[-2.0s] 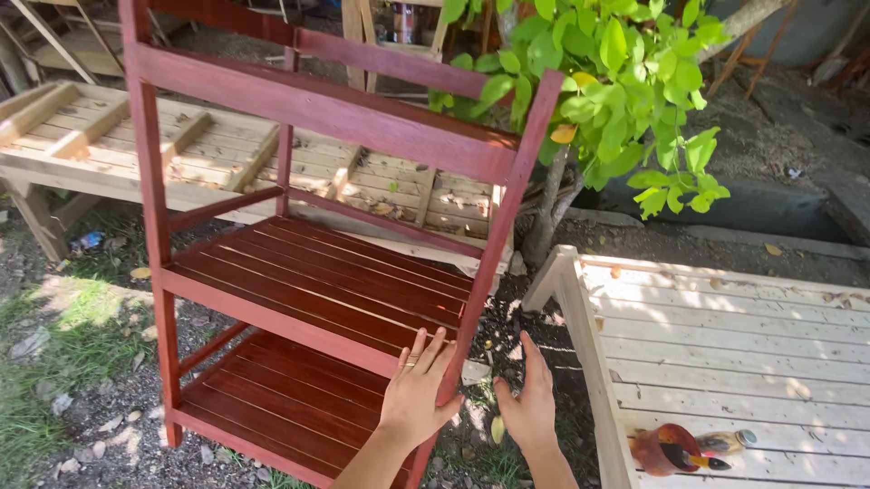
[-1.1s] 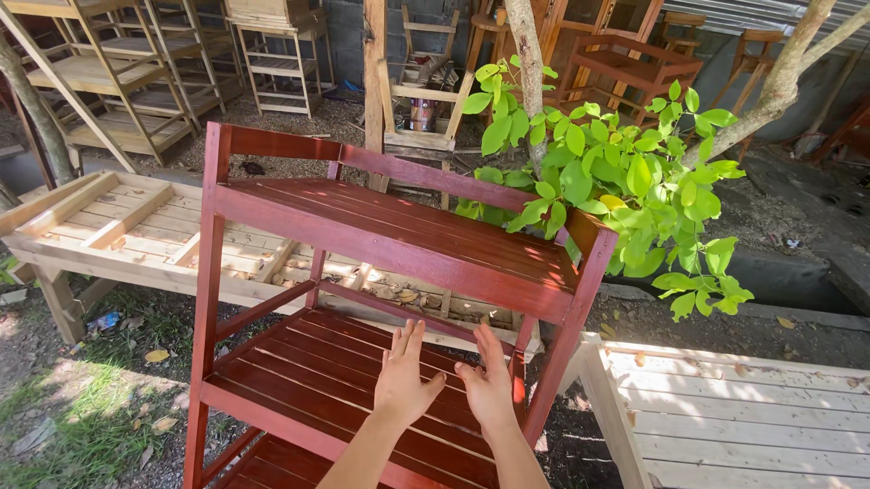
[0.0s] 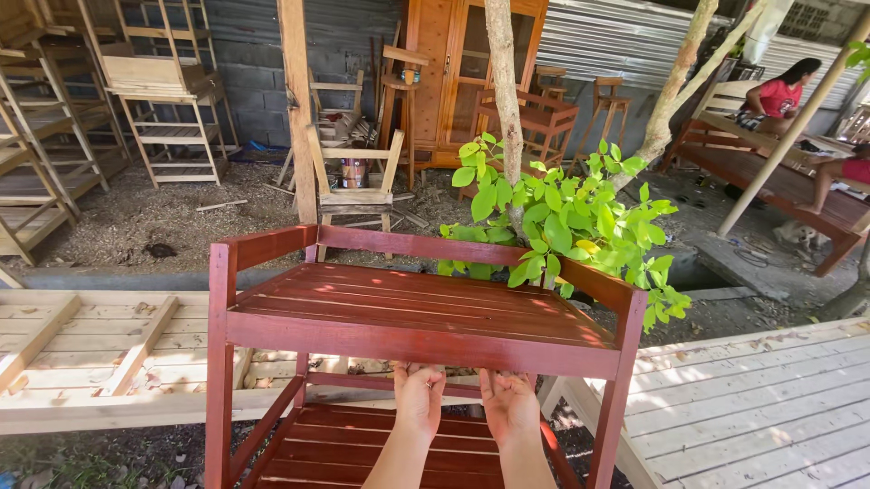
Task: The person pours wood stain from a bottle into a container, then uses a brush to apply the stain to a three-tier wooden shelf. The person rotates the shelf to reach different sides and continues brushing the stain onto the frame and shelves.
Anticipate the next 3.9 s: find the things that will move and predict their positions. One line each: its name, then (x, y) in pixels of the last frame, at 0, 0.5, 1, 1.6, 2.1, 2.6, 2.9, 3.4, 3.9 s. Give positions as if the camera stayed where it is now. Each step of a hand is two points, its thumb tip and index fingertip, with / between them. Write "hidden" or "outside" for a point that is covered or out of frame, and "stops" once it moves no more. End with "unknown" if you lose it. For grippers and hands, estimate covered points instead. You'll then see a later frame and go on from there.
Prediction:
red three-tier wooden shelf: (421, 367) (420, 407) (411, 464) outside outside stops
left hand: (440, 360)/(409, 329) (447, 406)/(406, 368) outside/(389, 459) outside outside outside outside outside outside
right hand: (497, 371)/(513, 344) (505, 409)/(523, 389) outside/(527, 455) outside outside outside outside outside outside

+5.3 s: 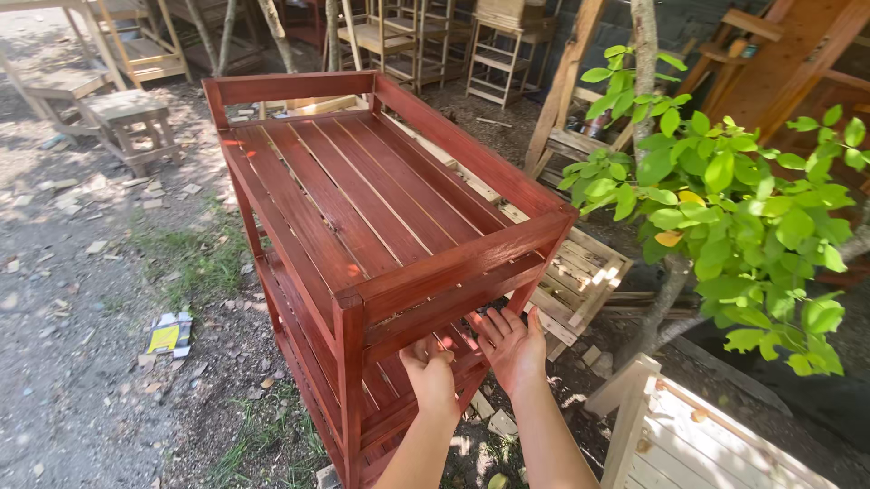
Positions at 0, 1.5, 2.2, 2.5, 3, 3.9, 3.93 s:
red three-tier wooden shelf: (381, 272) (326, 271) (283, 268) (256, 257) (228, 258) (215, 253) (218, 253)
left hand: (452, 351)/(411, 318) (191, 282)/(204, 265) (96, 236)/(117, 221) (40, 216)/(67, 200) outside/(6, 195) outside outside
right hand: (539, 302)/(500, 302) (281, 282)/(288, 271) (190, 259)/(196, 253) (121, 257)/(140, 243) (10, 266)/(84, 238) outside/(45, 158) outside/(51, 161)

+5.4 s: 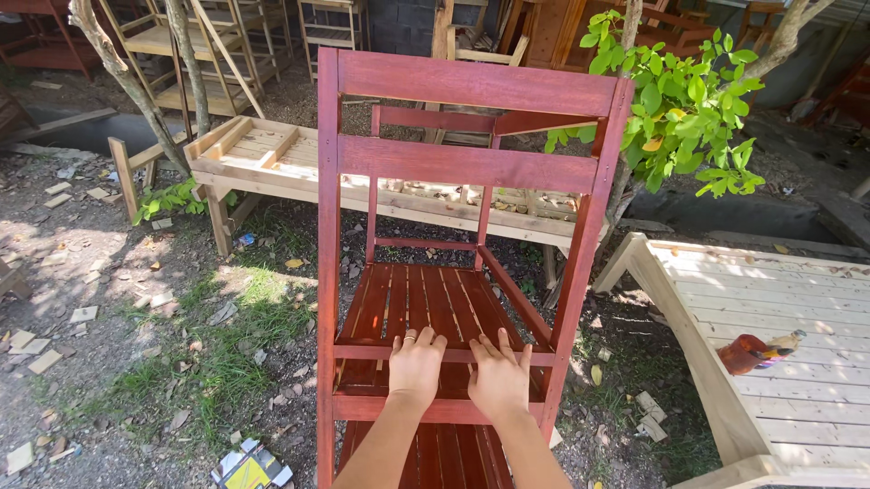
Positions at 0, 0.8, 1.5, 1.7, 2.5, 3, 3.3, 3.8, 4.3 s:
red three-tier wooden shelf: (442, 278) (432, 242) (438, 231) (438, 233) (432, 237) (510, 328) stops
left hand: (429, 354)/(442, 335) (437, 258)/(442, 242) (436, 212)/(443, 204) (438, 214)/(444, 205) (453, 279)/(455, 223) (459, 298)/(453, 234) (482, 343)/(477, 271) (546, 401)/(559, 327) (693, 397)/(707, 330)
right hand: (475, 368)/(472, 337) (470, 280)/(463, 253) (467, 238)/(460, 216) (467, 238)/(460, 214) (515, 290)/(526, 233) (538, 304)/(535, 270) (538, 370)/(568, 292) (654, 437)/(710, 363) (767, 438)/(813, 364)

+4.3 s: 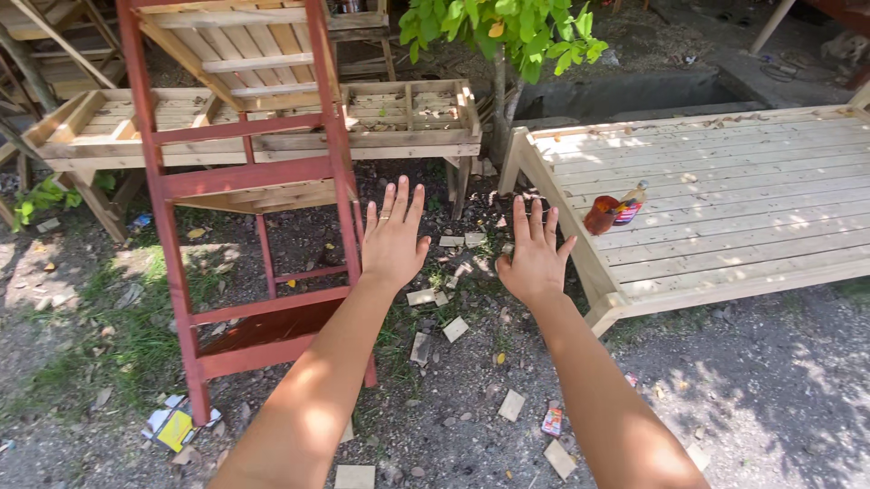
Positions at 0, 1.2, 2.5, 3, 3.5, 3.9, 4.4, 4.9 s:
wood stain bottle: (629, 206) (629, 206) (633, 200) (593, 201) (577, 224) (571, 229) stops
small white bottle cap: (642, 186) (642, 186) (657, 184) (621, 174) (603, 195) (610, 191) (614, 194) (614, 197)
left hand: (432, 235)/(425, 171) (626, 216)/(610, 175) (639, 214)/(627, 186) (596, 212)/(582, 199) (578, 236)/(565, 225) (572, 242)/(560, 231) (567, 243)/(558, 232) (567, 249)/(556, 237)
right hand: (497, 253)/(517, 181) (665, 230)/(662, 229) (638, 211)/(643, 198) (608, 180)/(616, 199) (597, 210)/(600, 218) (602, 211)/(598, 203) (607, 215)/(604, 208) (606, 218)/(604, 210)

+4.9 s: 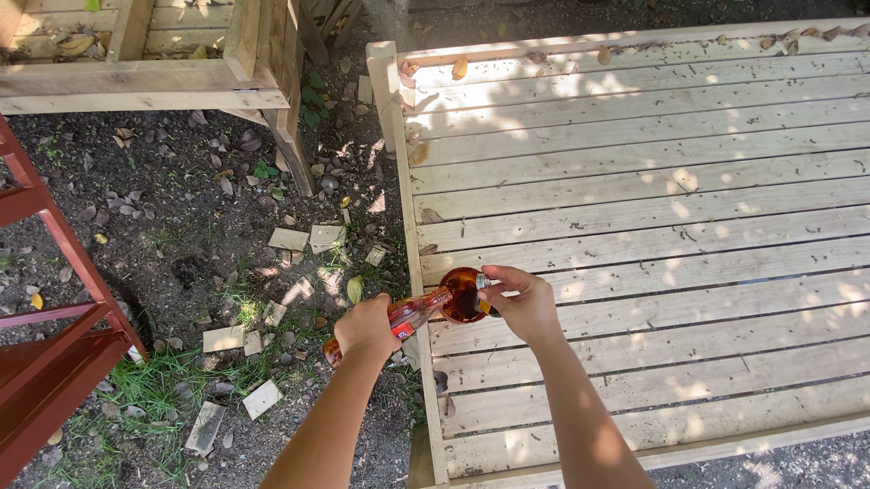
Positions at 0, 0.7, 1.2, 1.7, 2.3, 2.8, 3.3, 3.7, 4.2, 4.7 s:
wood stain bottle: (402, 319) (424, 305) (431, 278) (468, 237) (447, 250) (440, 241) stops
small white bottle cap: (484, 281) (462, 283) (468, 261) (493, 227) (461, 243) (444, 226) stops
red round stain container: (464, 296) (464, 296) (464, 296) (464, 296) (464, 296) (465, 298) (473, 301) (407, 317) outside outside
yellow and black paintbrush: (484, 306) (484, 306) (484, 306) (484, 306) (484, 306) (484, 306) (500, 313) (429, 327) outside outside
left hand: (398, 347)/(385, 316) (418, 335)/(401, 309) (426, 303)/(410, 276) (470, 262)/(455, 229) (465, 265)/(453, 233) (447, 294)/(423, 245) (482, 334)/(456, 276) (428, 352)/(394, 293) outside/(43, 448) outside
right hand: (483, 294)/(484, 272) (467, 292)/(458, 271) (467, 245)/(493, 265) (485, 225)/(517, 232) (462, 262)/(470, 251) (523, 290)/(513, 263) (510, 345)/(501, 305) (480, 357)/(474, 310) (234, 482)/(211, 407) outside

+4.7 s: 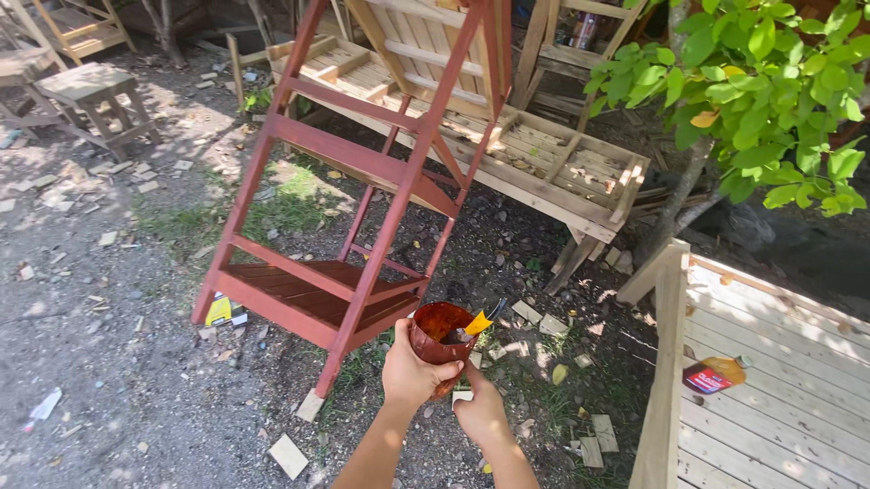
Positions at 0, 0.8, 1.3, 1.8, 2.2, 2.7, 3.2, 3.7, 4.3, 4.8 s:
red round stain container: (442, 334) (335, 258) (312, 233) (270, 197) (278, 192) (295, 183) (294, 172) (309, 168) (313, 147) (324, 153)
yellow and black paintbrush: (477, 323) (368, 244) (317, 223) (274, 177) (249, 170) (264, 155) (311, 160) (330, 169) (328, 158) (336, 162)
left hand: (462, 366)/(419, 324) (363, 298)/(312, 248) (340, 278)/(310, 227) (304, 249)/(286, 193) (310, 244)/(303, 194) (323, 235)/(317, 191) (322, 225)/(308, 168) (333, 219)/(323, 164) (337, 201)/(333, 143) (347, 205)/(343, 142)
right hand: (459, 403)/(460, 357) (387, 249)/(401, 271) (323, 239)/(335, 230) (333, 204)/(338, 206) (324, 213)/(334, 210) (327, 202)/(336, 193) (364, 185)/(363, 194) (388, 197)/(386, 200) (399, 198)/(396, 201) (407, 203)/(403, 207)

